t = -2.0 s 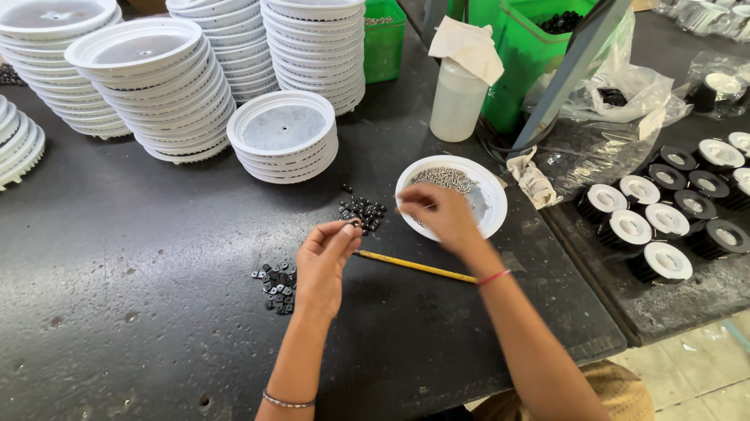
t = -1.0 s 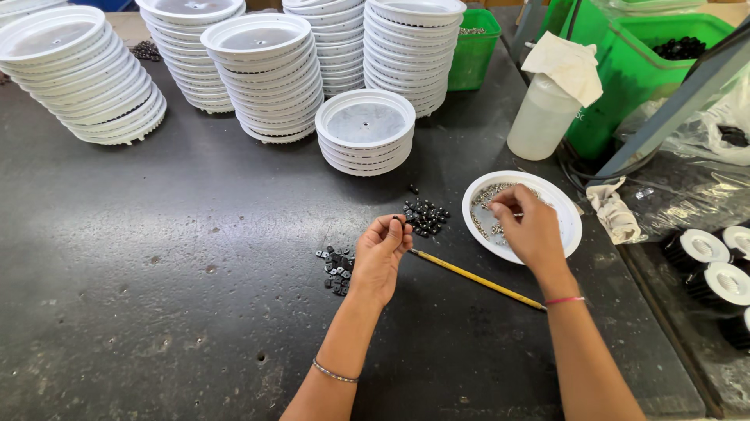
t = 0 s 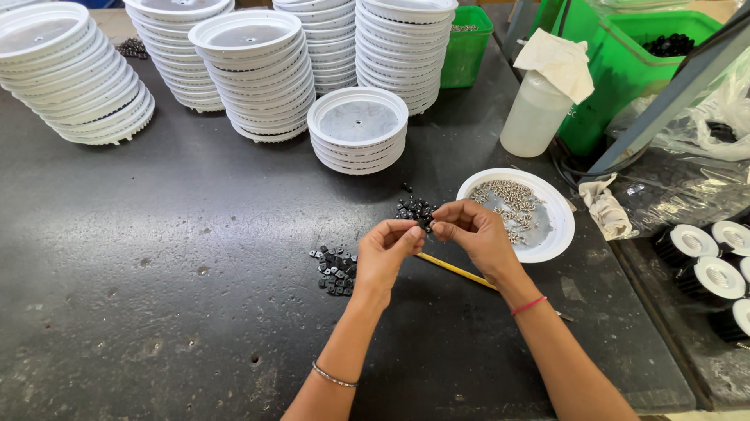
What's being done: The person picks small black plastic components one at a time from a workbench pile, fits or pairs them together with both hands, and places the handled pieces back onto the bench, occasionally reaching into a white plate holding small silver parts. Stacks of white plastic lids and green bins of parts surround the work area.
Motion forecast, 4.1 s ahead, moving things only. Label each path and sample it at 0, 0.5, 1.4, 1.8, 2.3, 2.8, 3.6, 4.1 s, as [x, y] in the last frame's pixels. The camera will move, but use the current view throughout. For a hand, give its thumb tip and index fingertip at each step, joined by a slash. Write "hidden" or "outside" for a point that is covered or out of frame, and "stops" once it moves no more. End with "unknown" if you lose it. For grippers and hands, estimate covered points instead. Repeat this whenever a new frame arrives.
small black plastic clip: hidden hidden hidden hidden hidden hidden [382, 220] [410, 232]
pile of flat black plastic clips: [336, 270] [336, 270] [336, 270] [343, 270] [359, 245] [346, 239] [338, 238] [338, 238]
left hand: [415, 230]/[416, 226] [423, 233]/[424, 229] [383, 232]/[378, 220] [333, 271]/[311, 254] [344, 237]/[325, 226] [377, 261]/[374, 249] [377, 220]/[377, 221] [404, 234]/[409, 226]
right hand: [441, 227]/[439, 216] [436, 232]/[439, 225] [429, 243]/[426, 238] [451, 210]/[450, 198] [418, 243]/[416, 235] [443, 228]/[439, 220] [513, 226]/[511, 218] [503, 224]/[503, 219]

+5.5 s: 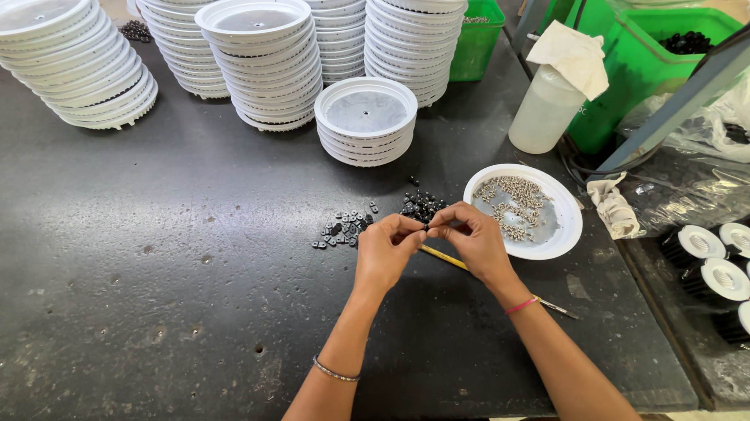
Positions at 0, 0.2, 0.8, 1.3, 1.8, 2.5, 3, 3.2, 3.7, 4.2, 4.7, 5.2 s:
small black plastic clip: [425, 228] [426, 230] [429, 223] [415, 212] [421, 213] [430, 220] [433, 224] [432, 227] [430, 231] [432, 229] [429, 229] hidden
left hand: [421, 234]/[418, 228] [420, 236]/[420, 228] [429, 232]/[425, 223] [410, 216]/[411, 210] [417, 219]/[421, 207] [427, 226]/[424, 223] [428, 231]/[426, 225] [425, 233]/[425, 226] [422, 235]/[421, 228] [426, 235]/[425, 231] [425, 235]/[424, 230] [367, 213]/[366, 206]
right hand: [436, 230]/[435, 225] [434, 231]/[435, 222] [438, 225]/[436, 221] [493, 216]/[493, 207] [491, 217]/[490, 214] [442, 223]/[441, 216] [442, 226]/[442, 219] [442, 230]/[435, 222] [440, 232]/[433, 226] [436, 230]/[436, 227] [434, 227]/[435, 225] [456, 209]/[457, 192]

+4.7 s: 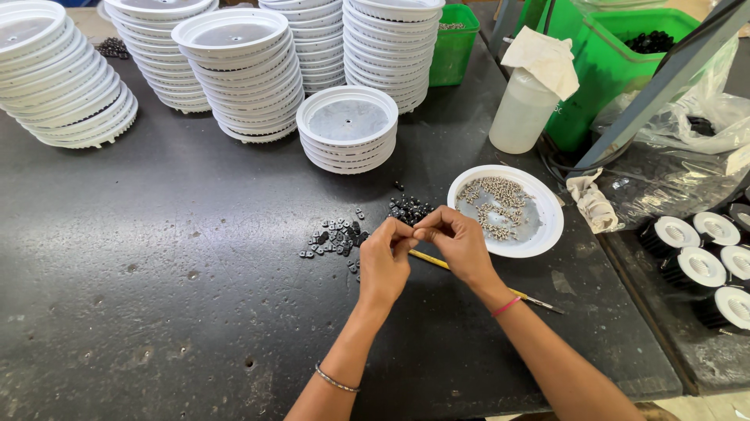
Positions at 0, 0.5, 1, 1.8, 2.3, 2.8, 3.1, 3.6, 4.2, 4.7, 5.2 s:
small black plastic clip: hidden hidden [383, 252] [390, 224] [396, 226] [397, 227] [402, 228] [412, 225] [414, 229] [414, 231] [396, 218]
left hand: [411, 239]/[409, 235] [353, 221]/[352, 214] [394, 261]/[381, 247] [385, 228]/[387, 218] [392, 232]/[395, 220] [392, 232]/[396, 221] [397, 232]/[400, 220] [404, 231]/[405, 223] [410, 236]/[409, 230] [411, 237]/[410, 230] [390, 220]/[388, 216]
right hand: [419, 230]/[420, 229] [440, 211]/[441, 195] [513, 179]/[515, 173] [486, 225]/[485, 219] [495, 219]/[495, 213] [493, 227]/[494, 221] [459, 208]/[459, 206] [425, 229]/[421, 222] [424, 228]/[424, 224] [429, 230]/[421, 227] [485, 220]/[483, 214]

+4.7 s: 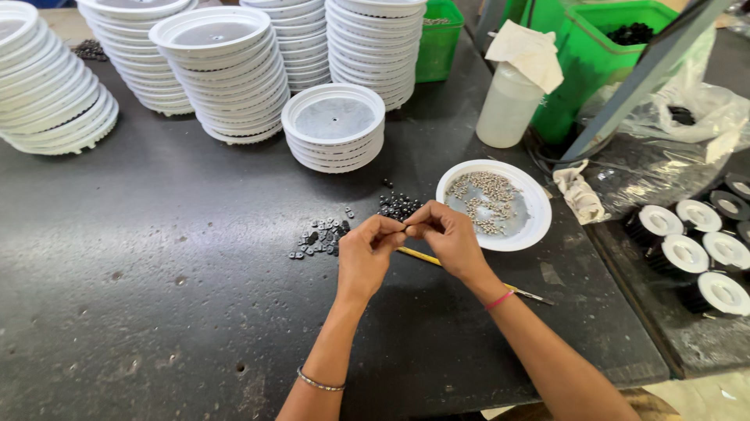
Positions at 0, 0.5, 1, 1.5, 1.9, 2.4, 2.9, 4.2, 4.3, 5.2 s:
yellow thin screwdriver: [466, 271] [466, 271] [466, 271] [466, 271] [466, 271] [466, 271] [466, 271] [466, 271] [466, 271] [457, 255]
small black plastic clip: [404, 228] [386, 215] [386, 211] [391, 214] [399, 222] [407, 223] [410, 225] [412, 230] [409, 227] [343, 208]
left hand: [401, 234]/[400, 227] [380, 218]/[377, 214] [383, 214]/[383, 207] [388, 221]/[390, 209] [401, 226]/[397, 223] [405, 230]/[401, 225] [406, 232]/[404, 224] [411, 233]/[408, 227] [412, 232]/[407, 227] [341, 212]/[342, 198]
right hand: [419, 227]/[411, 224] [475, 215]/[472, 209] [475, 233]/[475, 227] [470, 219]/[472, 213] [432, 216]/[424, 209] [418, 227]/[418, 221] [419, 229]/[419, 215] [419, 230]/[419, 224] [416, 228]/[415, 222] [405, 229]/[407, 221]

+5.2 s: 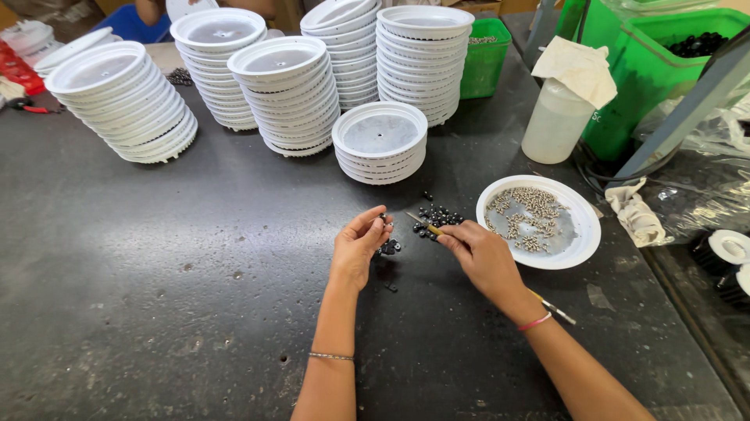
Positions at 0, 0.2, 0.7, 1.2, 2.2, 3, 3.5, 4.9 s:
small black plastic clip: [383, 218] [387, 222] [391, 226] [394, 227] stops
left hand: [381, 221]/[383, 208] [382, 223]/[386, 213] [389, 226]/[392, 219] [392, 229]/[393, 221] stops
right hand: [441, 240]/[444, 232] [434, 249]/[435, 240] [433, 252]/[436, 245] [433, 252]/[439, 244] [430, 251]/[441, 239] [444, 242]/[444, 246] stops

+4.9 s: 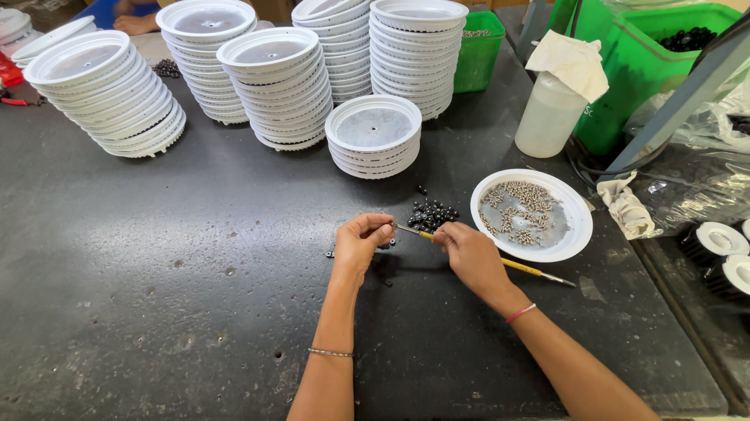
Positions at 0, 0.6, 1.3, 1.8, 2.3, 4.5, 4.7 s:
yellow thin screwdriver: [482, 254] [481, 257] [497, 278] [497, 285] stops
left hand: [389, 227]/[390, 218] [389, 228]/[390, 219] [394, 226]/[393, 214] [392, 225]/[404, 203] [369, 220]/[376, 199] unknown
right hand: [439, 236]/[439, 238] [439, 237]/[438, 245] [449, 246]/[457, 245] [454, 234]/[457, 232] [460, 226]/[463, 224] [486, 204]/[485, 202] [487, 204]/[485, 202]

